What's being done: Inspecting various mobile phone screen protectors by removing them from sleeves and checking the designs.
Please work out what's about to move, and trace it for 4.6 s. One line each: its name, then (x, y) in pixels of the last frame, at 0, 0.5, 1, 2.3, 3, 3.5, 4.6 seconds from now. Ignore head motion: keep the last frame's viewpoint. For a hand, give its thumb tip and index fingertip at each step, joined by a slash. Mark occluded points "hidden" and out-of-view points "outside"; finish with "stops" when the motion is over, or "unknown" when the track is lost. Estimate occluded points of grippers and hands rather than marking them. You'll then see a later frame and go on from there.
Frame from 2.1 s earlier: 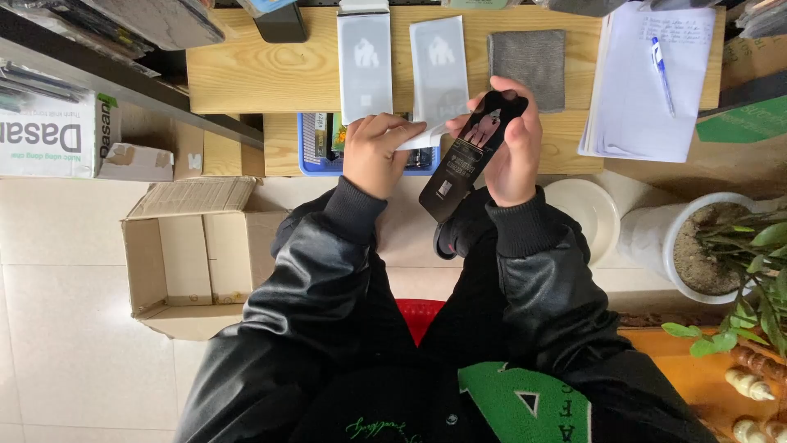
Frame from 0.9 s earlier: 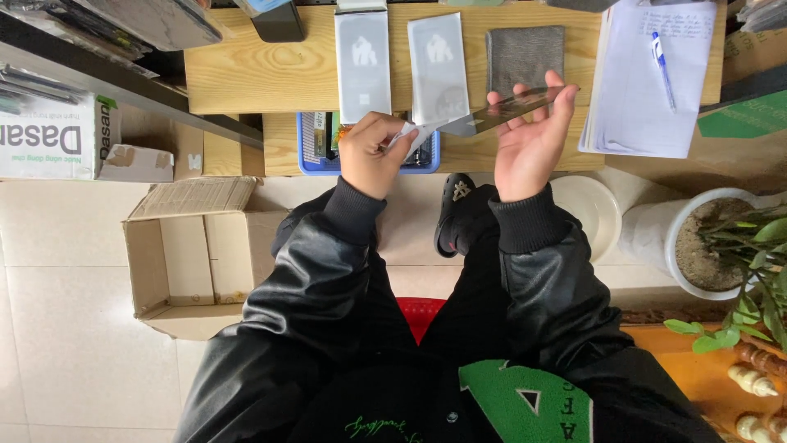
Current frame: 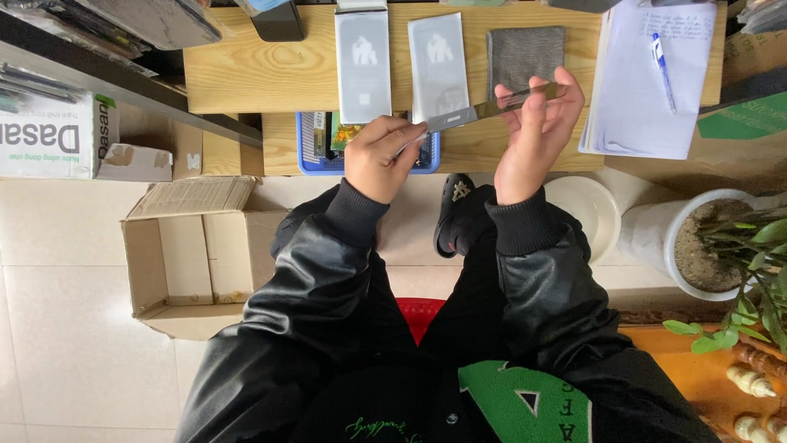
black screen protector with gorilla print: (487, 110) (443, 127) (421, 128) hidden hidden hidden hidden
white translucent sleeve: (428, 128) (425, 139) (415, 171) (392, 157) (447, 149) (442, 153) (406, 120)
left hand: (418, 136)/(424, 125) (426, 140)/(430, 140) (418, 126)/(419, 127) (317, 88)/(348, 103) (427, 135)/(413, 156) (427, 138)/(409, 158) (376, 104)/(387, 125)
right hand: (538, 94)/(555, 73) (469, 118)/(484, 79) (426, 147)/(430, 105) (389, 196)/(393, 196) (461, 111)/(452, 135) (486, 99)/(488, 144) (413, 154)/(414, 156)

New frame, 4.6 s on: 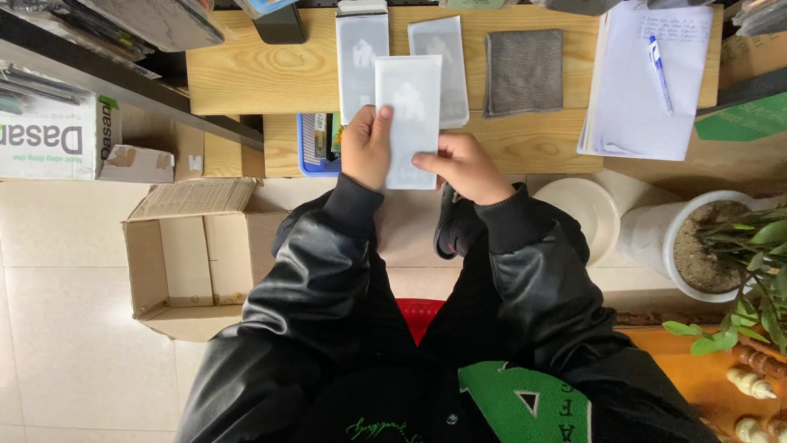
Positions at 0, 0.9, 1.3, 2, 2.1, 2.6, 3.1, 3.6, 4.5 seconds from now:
white translucent sleeve: (407, 122) (365, 62) stops
white translucent sleeve: (444, 64) (444, 64) (444, 64) (437, 72) (437, 72) (451, 72) (443, 80) (422, 82) (408, 89)
left hand: (377, 106)/(388, 127) (372, 94)/(356, 69) (398, 105)/(350, 64) (393, 106)/(352, 71) (393, 106)/(351, 71) (397, 106)/(348, 65) (504, 369)/(519, 288) (543, 405)/(557, 342) outside/(491, 416)
right hand: (413, 156)/(414, 158) (412, 159)/(415, 163) (432, 135)/(435, 139) (441, 108)/(466, 104) (443, 109)/(467, 108) (454, 108)/(472, 114) (454, 112)/(453, 124) (439, 120)/(439, 130) (425, 127)/(437, 146)

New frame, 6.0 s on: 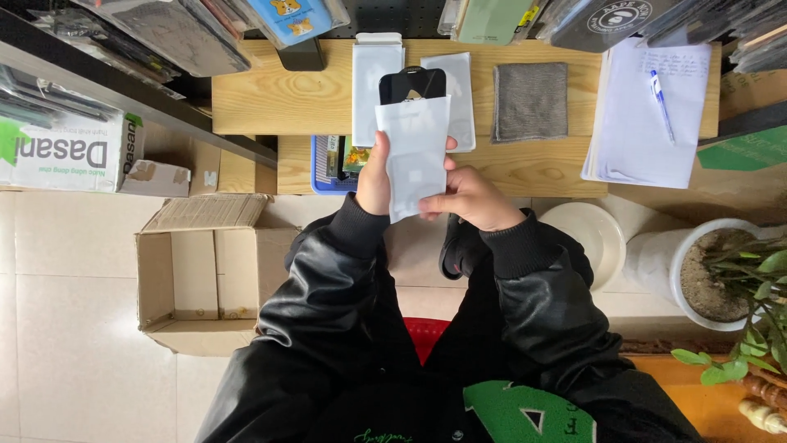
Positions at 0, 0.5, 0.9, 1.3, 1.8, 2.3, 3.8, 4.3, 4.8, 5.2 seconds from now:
white translucent sleeve: (414, 158) (410, 159) (462, 218) (474, 239) (449, 244) (421, 230) (371, 188) (401, 203) (376, 197) (388, 210)
black screen protector with gorilla print: (412, 89) (403, 82) (489, 144) (538, 140) (486, 161) (450, 187) (394, 144) (438, 181) (396, 145) (415, 161)
left hand: (370, 125)/(453, 137) (369, 126)/(444, 127) (435, 176)/(486, 185) (463, 210)/(519, 226) (442, 177)/(508, 196) (419, 151)/(481, 174) (355, 113)/(420, 112) (419, 143)/(462, 153) (360, 115)/(422, 115) (377, 115)/(433, 116)
right hand: (417, 208)/(420, 204) (422, 197)/(420, 193) (531, 159)/(481, 121) (605, 117)/(559, 75) (546, 121)/(510, 87) (491, 140)/(471, 126) (397, 249)/(372, 204) (465, 175)/(449, 127) (399, 251)/(375, 202) (408, 223)/(388, 177)

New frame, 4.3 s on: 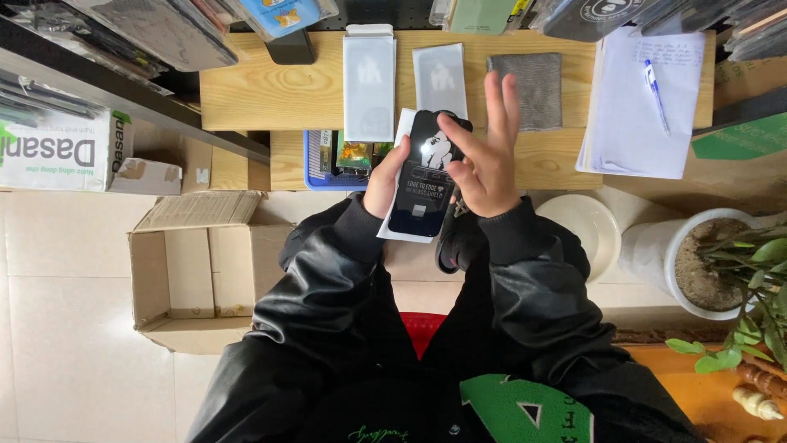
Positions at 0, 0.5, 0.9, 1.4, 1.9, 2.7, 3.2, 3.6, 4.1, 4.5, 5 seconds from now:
white translucent sleeve: (392, 197) (367, 191) (380, 204) (391, 204) (367, 186) (398, 209) (402, 204) (396, 204) (397, 205) (393, 205) (372, 185)
black screen protector with gorilla print: (429, 174) (387, 138) (407, 154) (425, 178) (391, 138) (433, 166) (440, 175) (429, 161) (431, 159) (413, 145) (375, 125)
left hand: (409, 136)/(454, 145) (349, 108)/(413, 106) (366, 107)/(424, 107) (417, 139)/(460, 156) (350, 96)/(414, 103) (417, 148)/(457, 164) (426, 159)/(458, 171) (405, 147)/(451, 150) (406, 134)/(443, 134) (385, 125)/(432, 120) (343, 110)/(398, 99)
right hand: (457, 167)/(439, 118) (391, 246)/(366, 196) (400, 217)/(378, 171) (450, 169)/(440, 117) (384, 249)/(361, 201) (444, 188)/(428, 133) (451, 176)/(451, 114) (463, 155)/(467, 100) (462, 157)/(470, 97) (450, 172)/(445, 110) (424, 203)/(409, 152)

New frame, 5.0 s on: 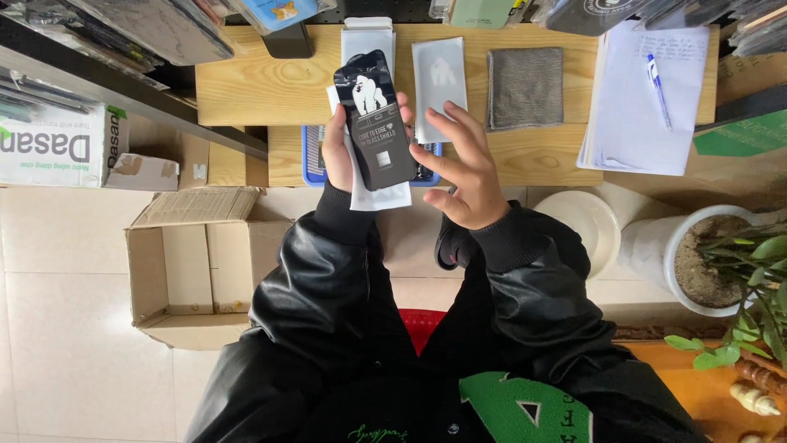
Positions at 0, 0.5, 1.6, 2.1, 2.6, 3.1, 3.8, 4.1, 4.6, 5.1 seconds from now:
white translucent sleeve: (371, 182) (370, 172) (374, 177) (378, 174) (402, 158) (421, 165) (399, 140) (404, 142) stops
black screen protector with gorilla print: (374, 121) (365, 115) (366, 119) (380, 122) (423, 152) (446, 153) (480, 154) (483, 154) (480, 156) (476, 153)
left hand: (341, 105)/(398, 94) (323, 99)/(369, 78) (321, 102)/(378, 86) (354, 109)/(389, 92) (413, 143)/(391, 77) (463, 203)/(438, 93) (422, 138)/(398, 85) (427, 145)/(407, 89) (437, 147)/(418, 86) (435, 141)/(419, 88)
right hand: (424, 201)/(409, 148) (414, 222)/(392, 173) (433, 200)/(416, 158) (414, 226)/(396, 184) (439, 197)/(411, 158) (480, 151)/(465, 106) (528, 124)/(487, 81) (535, 122)/(483, 87) (529, 122)/(475, 90) (528, 117)/(475, 86)

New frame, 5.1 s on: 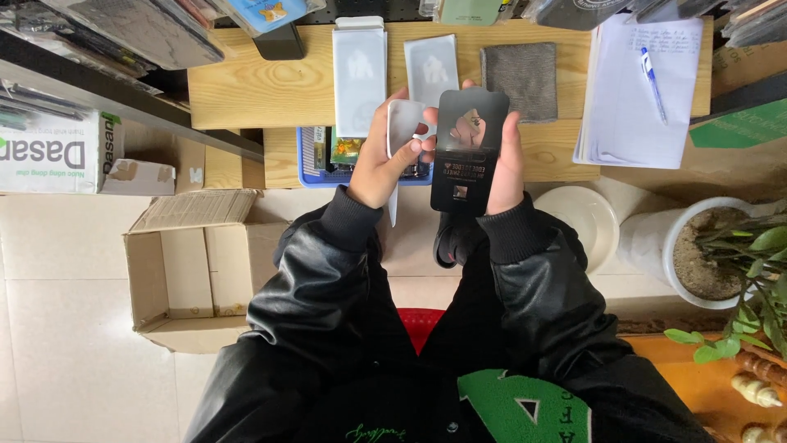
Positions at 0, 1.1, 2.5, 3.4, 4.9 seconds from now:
white translucent sleeve: (401, 141) (403, 140) (412, 129) (412, 148) (406, 152)
left hand: (427, 140)/(409, 87) (415, 133)/(402, 95) (408, 132)/(411, 130) (418, 144)/(426, 142) (405, 148)/(419, 152)
right hand: (519, 114)/(466, 84) (505, 116)/(457, 87) (520, 127)/(499, 77) (487, 136)/(481, 84) (481, 132)/(481, 77)

